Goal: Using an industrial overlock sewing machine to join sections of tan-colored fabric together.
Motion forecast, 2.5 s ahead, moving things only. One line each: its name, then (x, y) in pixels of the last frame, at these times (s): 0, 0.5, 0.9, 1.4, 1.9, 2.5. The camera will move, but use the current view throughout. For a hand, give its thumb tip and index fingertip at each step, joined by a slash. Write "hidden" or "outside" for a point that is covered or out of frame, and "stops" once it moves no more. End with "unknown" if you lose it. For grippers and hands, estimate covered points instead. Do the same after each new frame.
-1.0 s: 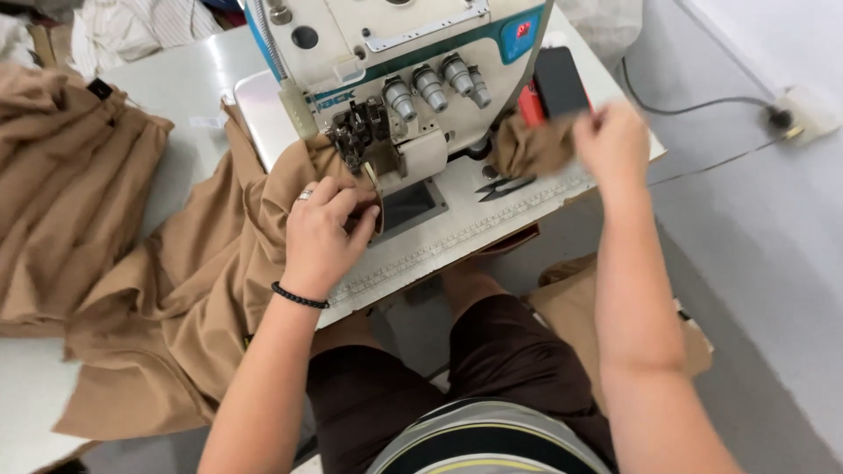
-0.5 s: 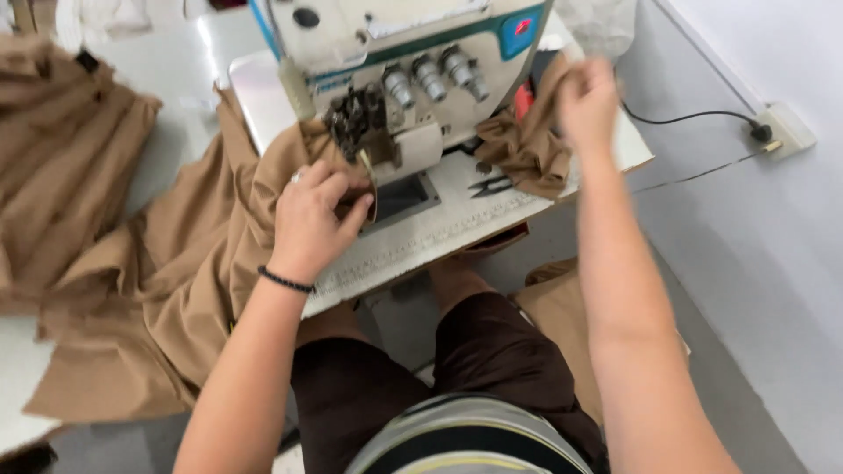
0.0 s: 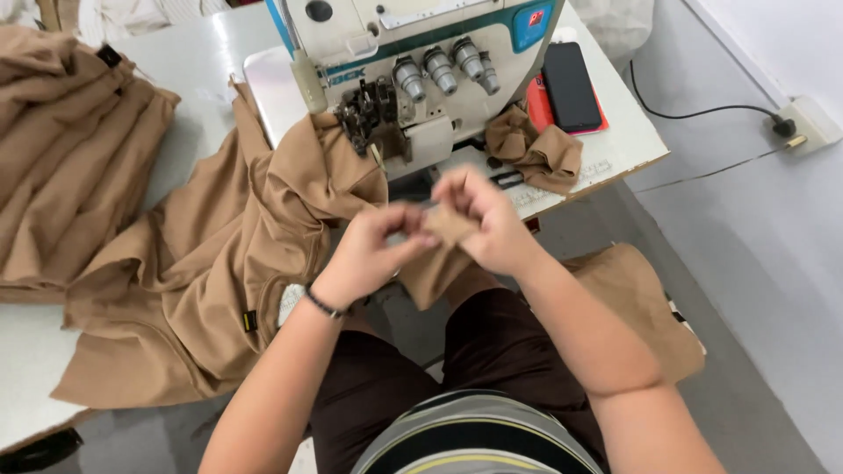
small tan fabric piece: (439, 253) (561, 115) (541, 115) (557, 116) stops
small tan fabric piece: hidden hidden hidden (512, 140) (435, 270) (387, 308)
left hand: (437, 244)/(434, 216) (383, 286)/(380, 266) (378, 275)/(375, 265) (382, 274)/(378, 263) (397, 261)/(396, 251) (364, 279)/(361, 296)
right hand: (455, 225)/(442, 189) (558, 142)/(577, 93) (551, 106)/(552, 98) (504, 127)/(509, 122) (470, 233)/(457, 226) (429, 308)/(434, 295)

